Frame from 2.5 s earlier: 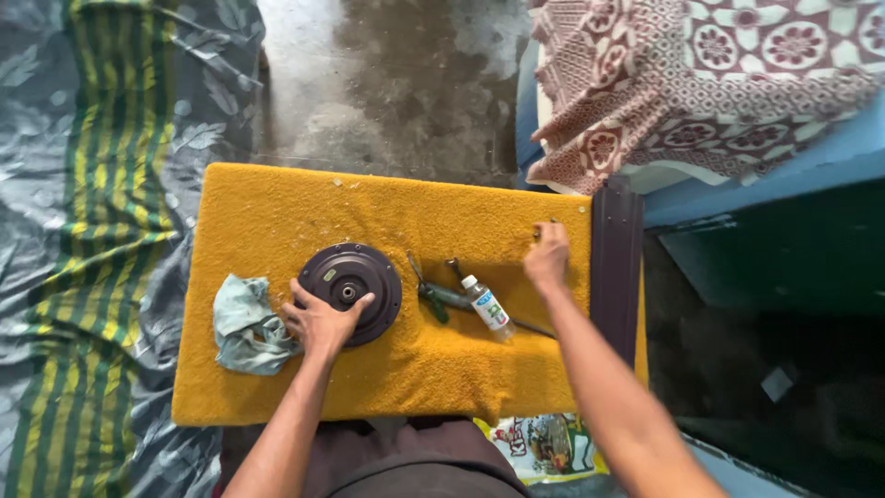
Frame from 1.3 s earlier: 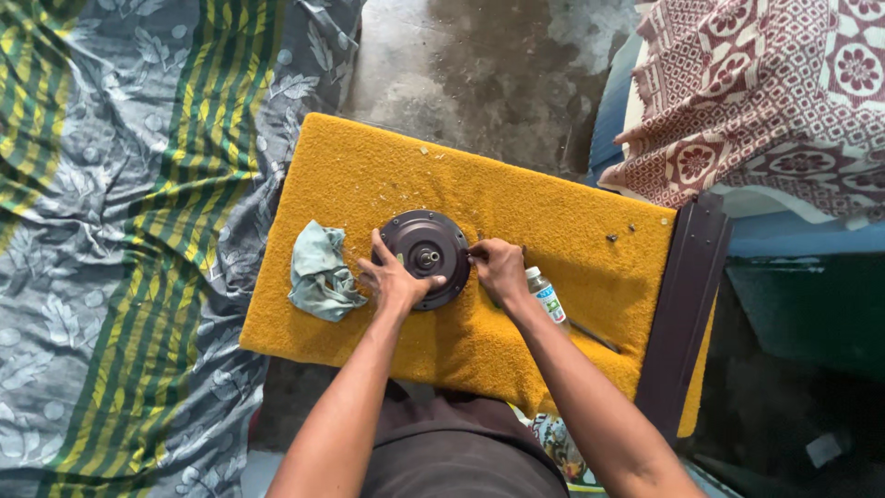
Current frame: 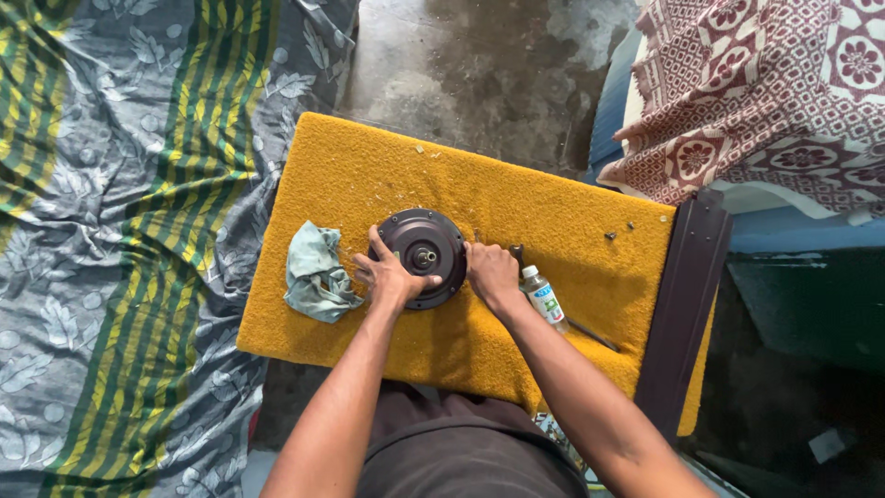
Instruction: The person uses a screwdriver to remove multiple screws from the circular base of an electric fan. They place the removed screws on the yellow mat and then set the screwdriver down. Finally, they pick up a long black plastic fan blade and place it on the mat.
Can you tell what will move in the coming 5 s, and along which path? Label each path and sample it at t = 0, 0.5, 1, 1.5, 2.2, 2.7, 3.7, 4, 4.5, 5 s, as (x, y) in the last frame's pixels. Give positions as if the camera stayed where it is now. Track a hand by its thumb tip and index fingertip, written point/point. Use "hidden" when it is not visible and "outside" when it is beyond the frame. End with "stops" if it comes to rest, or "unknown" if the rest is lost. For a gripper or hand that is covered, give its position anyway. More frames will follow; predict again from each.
small dark screw: (610, 235) (610, 235) (610, 235) (610, 235) (610, 235) (610, 235) (630, 232) (554, 247) (474, 253) (467, 249)
right hand: (466, 244)/(477, 261) (465, 238)/(465, 232) (459, 241)/(458, 235) (455, 242)/(460, 237) (454, 232)/(465, 240) (456, 232)/(467, 249) (621, 232)/(632, 227) (548, 249)/(549, 244) (476, 259)/(473, 251) (468, 252)/(478, 267)

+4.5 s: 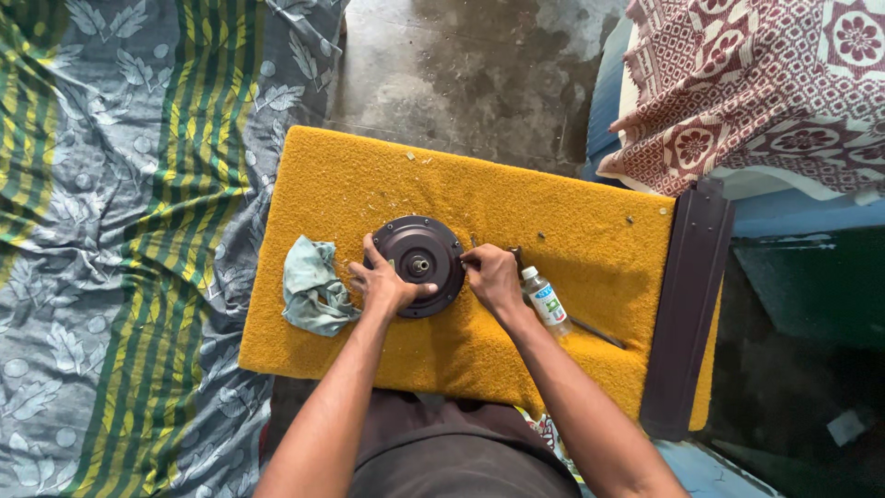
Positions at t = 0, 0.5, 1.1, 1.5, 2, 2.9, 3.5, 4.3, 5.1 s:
green-handled screwdriver: (474, 243) (474, 243) (487, 275) (495, 257) (488, 248) (478, 248) stops
right hand: (467, 262)/(464, 254) (459, 255)/(471, 270) (490, 288)/(507, 272) (495, 270)/(505, 264) (490, 251)/(491, 242) (477, 261)/(489, 238) (478, 251)/(488, 236) (488, 248)/(486, 234) (461, 260)/(491, 233)

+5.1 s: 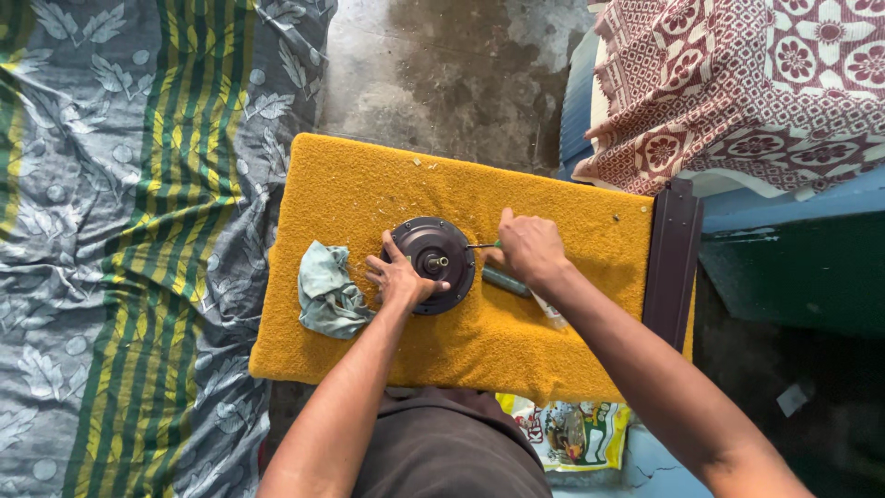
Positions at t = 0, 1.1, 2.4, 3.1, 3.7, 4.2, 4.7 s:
right hand: (485, 255)/(512, 228) (508, 234)/(504, 225) (501, 257)/(517, 252) (511, 254)/(518, 251) (509, 264)/(517, 255) (521, 242)/(510, 239) (517, 243)/(508, 240)

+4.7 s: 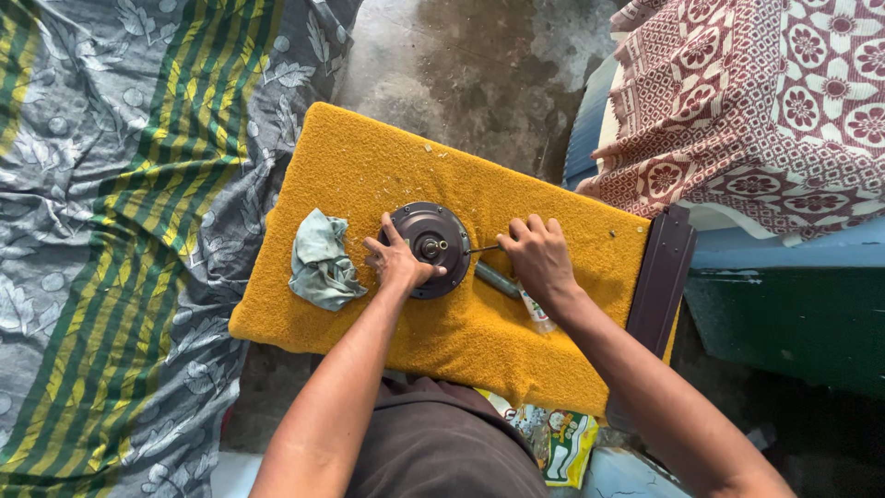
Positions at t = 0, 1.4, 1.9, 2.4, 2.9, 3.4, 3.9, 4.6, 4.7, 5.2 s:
right hand: (515, 244)/(506, 241) (502, 246)/(508, 243) (497, 253)/(517, 245) (492, 252)/(516, 257) (497, 252)/(517, 258) (488, 264)/(511, 242) (500, 260)/(508, 237) (488, 255)/(509, 252) (502, 256)/(503, 235) (500, 245)/(502, 232)

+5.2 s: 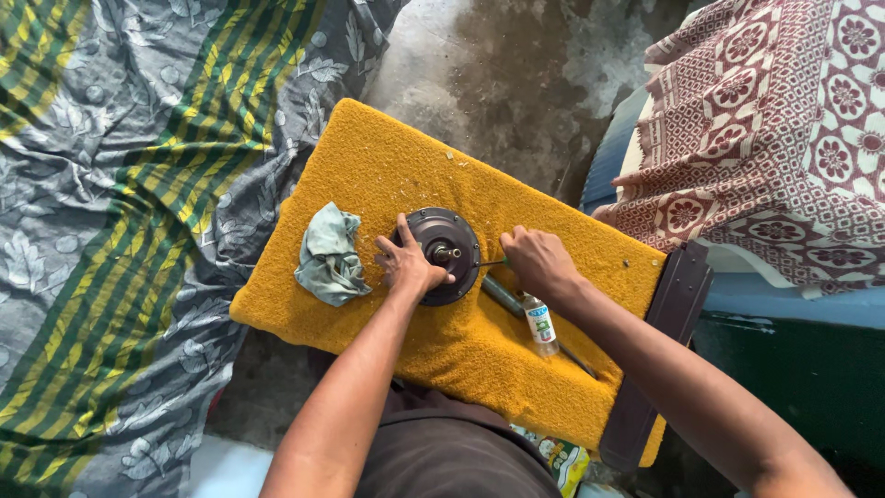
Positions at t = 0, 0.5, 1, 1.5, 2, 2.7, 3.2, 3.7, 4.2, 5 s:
green-handled screwdriver: (507, 261) (511, 262) (509, 271) (503, 268) (504, 267) (532, 247) (505, 264) stops
small dark screw: (625, 263) (625, 263) (625, 263) (625, 263) (625, 263) (625, 263) (627, 265) (629, 267) (521, 272) (481, 267)
left hand: (453, 278)/(397, 214) (453, 280)/(399, 211) (450, 285)/(398, 214) (447, 283)/(393, 215) (452, 281)/(397, 211) (456, 281)/(384, 232) (434, 281)/(360, 260) (446, 280)/(393, 227) (448, 278)/(387, 223) (448, 275)/(386, 225)
right hand: (514, 257)/(517, 245) (517, 262)/(530, 263) (502, 275)/(525, 287) (511, 276)/(514, 271) (511, 281)/(510, 279) (527, 252)/(525, 240) (597, 258)/(610, 247) (622, 261)/(630, 267) (516, 278)/(514, 269) (477, 265)/(489, 272)

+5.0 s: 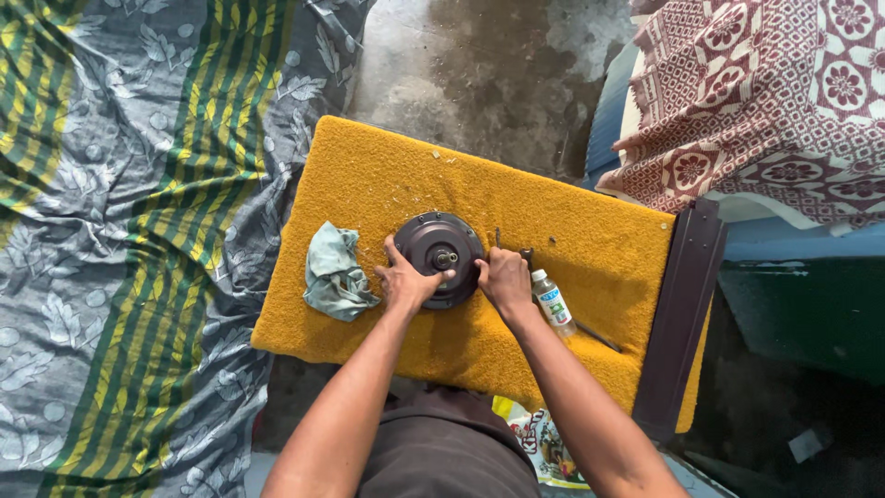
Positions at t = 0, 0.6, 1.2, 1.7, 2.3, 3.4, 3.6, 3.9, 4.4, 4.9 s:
green-handled screwdriver: (496, 242) (496, 242) (496, 242) (497, 268) (519, 256) (518, 269) stops
right hand: (478, 260)/(491, 265) (478, 257)/(488, 269) (478, 255)/(486, 269) (499, 273)/(510, 266) (517, 264)/(525, 250) (517, 277)/(516, 264) (520, 276)/(516, 264) (515, 274)/(518, 266) (517, 276)/(522, 266) (509, 269)/(533, 266)

